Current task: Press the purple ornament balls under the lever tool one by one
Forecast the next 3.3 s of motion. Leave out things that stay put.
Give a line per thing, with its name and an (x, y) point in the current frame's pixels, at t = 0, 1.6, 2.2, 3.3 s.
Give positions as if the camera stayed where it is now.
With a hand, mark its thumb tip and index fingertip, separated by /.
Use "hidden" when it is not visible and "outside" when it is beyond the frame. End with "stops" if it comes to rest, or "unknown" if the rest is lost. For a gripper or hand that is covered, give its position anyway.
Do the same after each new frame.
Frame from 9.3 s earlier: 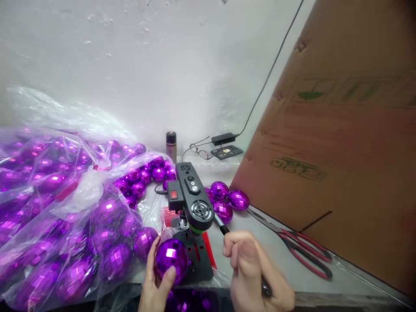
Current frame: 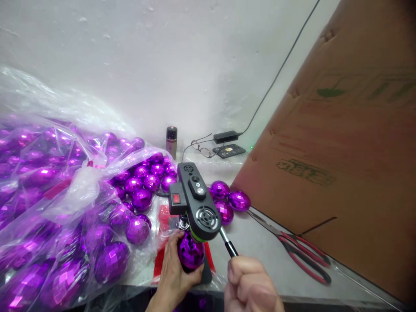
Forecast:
purple faceted ornament ball: (142, 200) (142, 200) (141, 186) (182, 247)
left hand: (196, 260)/(182, 234) (158, 256)/(169, 245) (146, 186)/(136, 176) (186, 258)/(171, 234)

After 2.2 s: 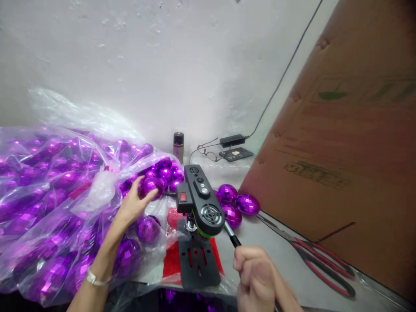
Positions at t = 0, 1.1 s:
purple faceted ornament ball: (151, 188) (191, 250)
left hand: (156, 188)/(146, 179) (195, 260)/(180, 237)
right hand: (253, 254)/(243, 292) (255, 246)/(245, 285)

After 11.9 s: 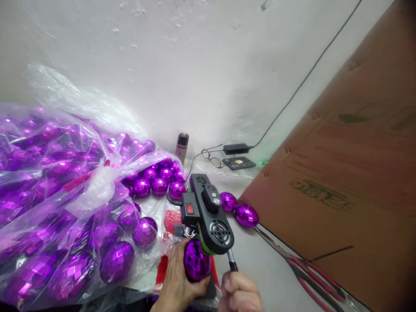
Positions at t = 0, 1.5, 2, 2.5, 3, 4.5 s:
black mini drill press with lever: (210, 215) (213, 211) (215, 211) (215, 210) (218, 210) (212, 212)
purple faceted ornament ball: (159, 185) (158, 183) (161, 264) (190, 262) (197, 259) (197, 259)
left hand: (200, 271)/(188, 238) (172, 188)/(168, 179) (148, 261)/(143, 233) (189, 267)/(172, 241) (192, 267)/(183, 239) (194, 269)/(185, 239)
right hand: (251, 304)/outside (264, 271)/(246, 308) (271, 260)/(249, 295) (265, 265)/(255, 302) (273, 264)/(255, 302) (264, 285)/(241, 308)

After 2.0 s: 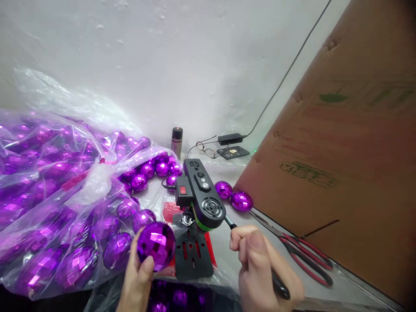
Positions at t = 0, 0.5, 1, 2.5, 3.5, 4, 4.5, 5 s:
purple faceted ornament ball: (156, 246) (187, 247) (193, 244) (194, 245) (192, 246) hidden hidden hidden
purple faceted ornament ball: (172, 182) (172, 182) (172, 182) (172, 182) (172, 182) (172, 182) (167, 179) (140, 214)
left hand: (146, 248)/(142, 226) (189, 253)/(171, 232) (191, 254)/(182, 229) (194, 256)/(184, 229) (194, 257)/(182, 229) (164, 214)/(170, 202) (165, 171)/(161, 170) (126, 204)/(141, 202)
right hand: (250, 231)/(234, 263) (246, 236)/(238, 268) (251, 234)/(237, 268) (249, 255)/(230, 278) (255, 230)/(241, 270) (246, 242)/(233, 276) (243, 246)/(231, 276) (245, 235)/(234, 267)

